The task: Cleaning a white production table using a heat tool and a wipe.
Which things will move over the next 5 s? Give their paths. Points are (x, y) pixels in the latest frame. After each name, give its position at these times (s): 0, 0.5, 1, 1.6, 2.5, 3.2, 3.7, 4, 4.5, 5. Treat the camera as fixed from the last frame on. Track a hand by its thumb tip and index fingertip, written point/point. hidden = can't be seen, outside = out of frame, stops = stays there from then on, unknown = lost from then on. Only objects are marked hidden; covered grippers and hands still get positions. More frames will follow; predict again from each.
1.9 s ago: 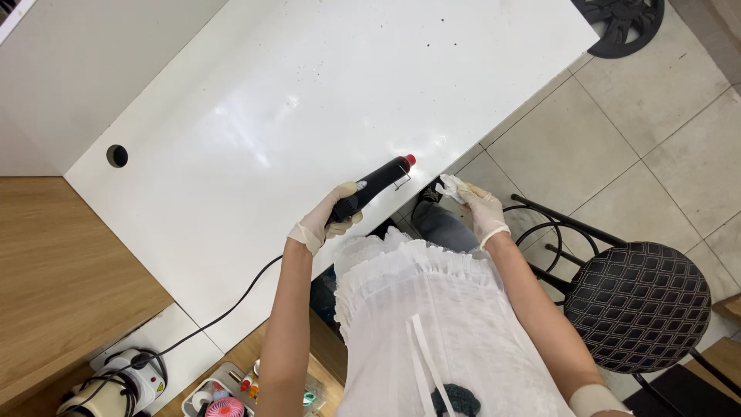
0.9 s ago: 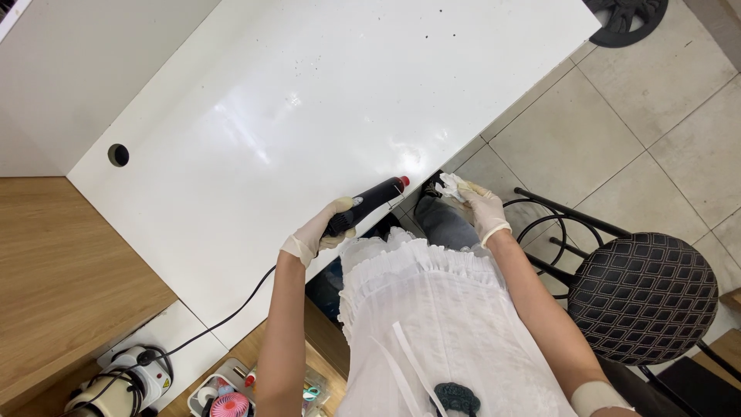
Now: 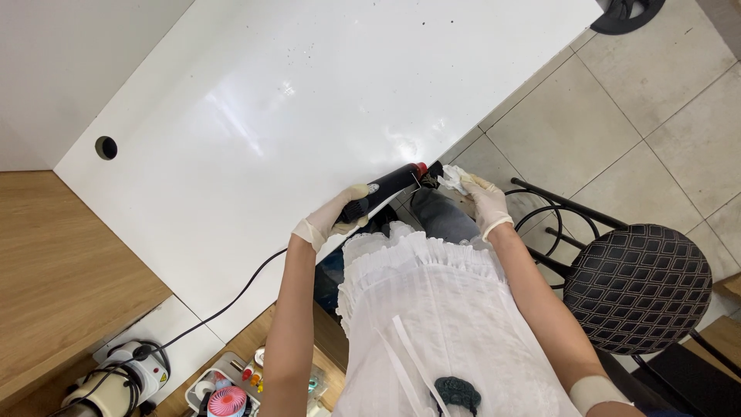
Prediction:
black heat gun with red nozzle: (383, 189) (380, 191) (388, 178) (382, 174) (333, 175) (314, 184) (305, 184) (288, 186) (295, 208) (322, 175)
crumpled white wipe: (454, 177) (453, 179) (454, 179) (456, 167) (366, 178) (389, 133) (408, 96) (420, 72) (428, 92) (436, 113)
left hand: (364, 187)/(357, 216) (362, 187)/(351, 221) (370, 174)/(361, 211) (359, 172)/(354, 207) (304, 181)/(311, 208) (286, 193)/(303, 215) (277, 196)/(296, 219) (259, 203)/(281, 224) (266, 222)/(286, 246) (300, 177)/(314, 198)
right hand: (465, 182)/(463, 175) (465, 182)/(464, 176) (466, 183)/(465, 177) (466, 175)/(467, 163) (360, 204)/(363, 182) (355, 189)/(353, 168) (353, 187)/(349, 162) (413, 98)/(413, 69) (402, 183)/(393, 163) (425, 139)/(435, 105)

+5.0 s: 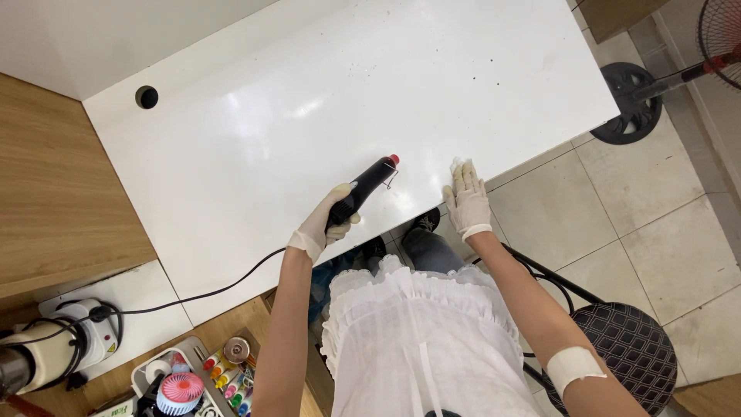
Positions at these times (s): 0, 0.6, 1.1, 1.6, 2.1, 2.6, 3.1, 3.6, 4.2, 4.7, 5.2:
black heat gun with red nozzle: (364, 189) (378, 193) (374, 193) (382, 199) (381, 185) (375, 167) (369, 159) (377, 156) (393, 164) (402, 179) (366, 147)
crumpled white wipe: (459, 168) (450, 179) (441, 180) stops
left hand: (344, 185)/(348, 208) (369, 191)/(376, 208) (369, 216)/(372, 214) (377, 202)/(380, 222) (376, 188)/(380, 208) (366, 167)/(372, 189) (360, 153)/(374, 178) (373, 151)/(379, 176) (387, 158)/(392, 181) (396, 173)/(396, 202) (358, 142)/(365, 169)
right hand: (445, 188)/(459, 161) (436, 202)/(449, 174) (435, 210)/(439, 176) (431, 208)/(431, 175) (431, 210)/(429, 181) (434, 208)/(432, 178) stops

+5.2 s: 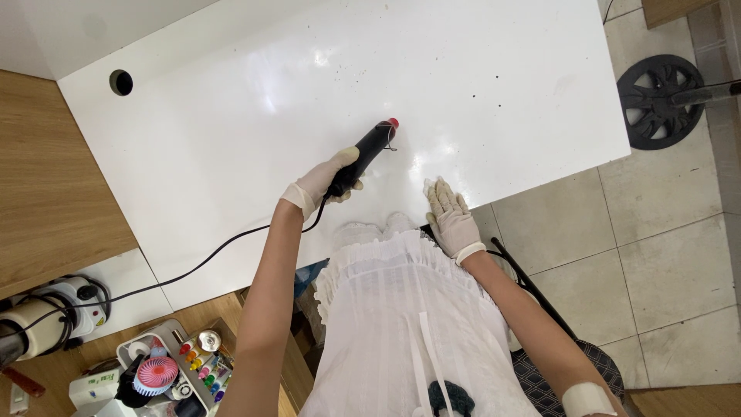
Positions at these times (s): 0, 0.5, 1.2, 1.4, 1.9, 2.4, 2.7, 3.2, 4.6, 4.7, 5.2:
black heat gun with red nozzle: (364, 154) (369, 194) (348, 199) (335, 213) (324, 206) (317, 208) (316, 209) (316, 212) (277, 209) (275, 208) (229, 222)
crumpled white wipe: (432, 185) (433, 185) (416, 177) (393, 113) (412, 148) (402, 191) (369, 114) (430, 217) (421, 211) (419, 213) (390, 237)
left hand: (355, 149)/(360, 175) (362, 187)/(358, 213) (338, 197)/(344, 219) (323, 215)/(339, 235) (310, 210)/(329, 227) (301, 214)/(323, 229) (300, 214)/(322, 228) (300, 218)/(322, 231) (288, 232)/(297, 231) (283, 230)/(298, 225) (219, 247)/(247, 231)
right hand: (428, 214)/(430, 184) (428, 214)/(430, 184) (408, 206)/(414, 174) (392, 138)/(390, 109) (408, 180)/(412, 144) (403, 225)/(394, 194) (372, 157)/(366, 122) (437, 228)/(425, 212) (433, 208)/(425, 204) (429, 209)/(424, 205) (391, 232)/(389, 226)

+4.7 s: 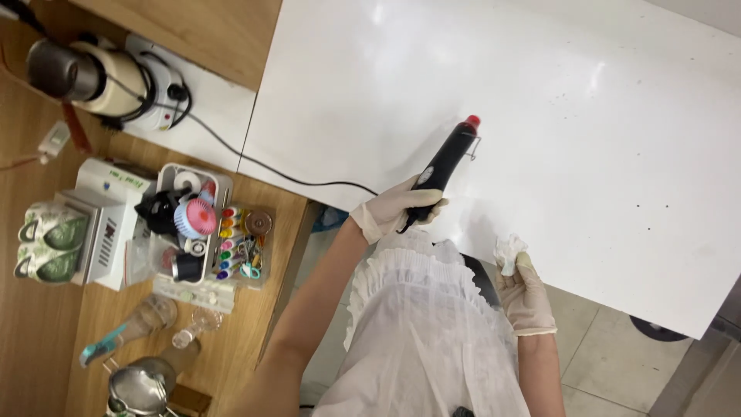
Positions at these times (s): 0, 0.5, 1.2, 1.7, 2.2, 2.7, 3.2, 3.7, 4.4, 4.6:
black heat gun with red nozzle: (442, 168) (396, 148) (385, 117) (376, 131) (388, 96) (366, 137) (363, 130) (431, 142) (514, 162) (532, 145)
crumpled white wipe: (508, 253) (465, 251) hidden hidden hidden hidden hidden hidden hidden hidden
folded white wipe: hidden hidden hidden hidden (200, 189) (200, 189) (204, 196) (450, 171) (618, 242) (635, 247)
left hand: (439, 193)/(443, 195) (377, 163)/(392, 164) (381, 135)/(386, 116) (368, 138)/(379, 117) (397, 138)/(386, 117) (374, 187)/(355, 158) (371, 160)/(368, 146) (429, 179)/(422, 153) (510, 188)/(493, 166) (529, 167)/(507, 154)
right hand: (522, 257)/(516, 249) (473, 249)/(470, 242) (382, 189)/(383, 188) (381, 204)/(364, 195) (399, 262)/(396, 253) (280, 204)/(276, 205) (210, 194)/(215, 188) (459, 166)/(455, 159) (628, 239)/(627, 230) (641, 243)/(638, 235)

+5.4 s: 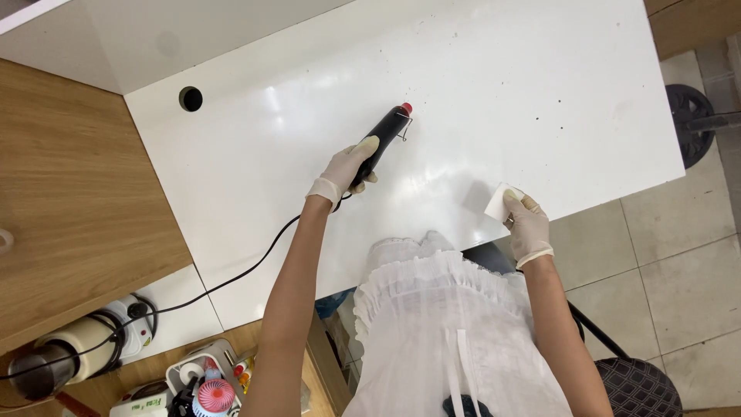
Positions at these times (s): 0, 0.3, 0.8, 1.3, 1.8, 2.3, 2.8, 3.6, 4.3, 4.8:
black heat gun with red nozzle: (380, 140) (366, 129) (365, 131) (350, 131) (340, 166) (356, 190) (356, 172) (387, 141) (395, 142) (393, 144)
folded white wipe: (501, 203) (502, 210) (496, 212) (484, 207) (476, 209) (455, 194) (444, 165) (485, 182) (463, 162) (471, 145)
left hand: (375, 140)/(375, 160) (361, 124)/(363, 147) (358, 125)/(367, 142) (342, 127)/(351, 135) (333, 168)/(354, 177) (356, 192)/(373, 201) (355, 180)/(375, 178) (377, 137)/(386, 150) (382, 135)/(387, 158) (379, 137)/(388, 156)
right hand: (507, 198)/(508, 193) (510, 201)/(511, 198) (505, 204)/(505, 200) (492, 199)/(493, 194) (480, 197)/(475, 190) (457, 185)/(453, 178) (448, 156)/(445, 150) (496, 177)/(494, 174) (473, 160)/(473, 154) (472, 153)/(472, 143)

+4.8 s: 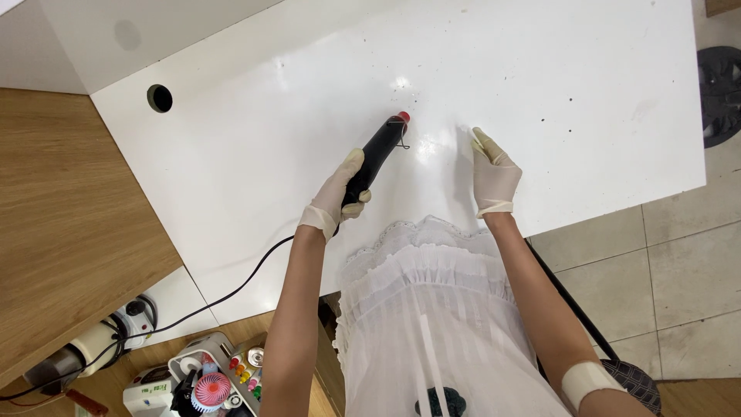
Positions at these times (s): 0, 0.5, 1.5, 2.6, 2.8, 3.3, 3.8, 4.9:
black heat gun with red nozzle: (376, 154) (371, 151) (380, 159) (399, 143) (379, 139) (364, 142) (357, 148) (381, 139)
folded white wipe: (474, 138) (441, 154) stops
left hand: (358, 149)/(372, 165) (353, 148)/(366, 165) (362, 154)/(373, 170) (384, 137)/(395, 156) (362, 134)/(376, 148) (344, 138)/(358, 160) (340, 144)/(353, 159) (365, 130)/(378, 148)
right hand: (474, 146)/(477, 133) (451, 178)/(436, 160) stops

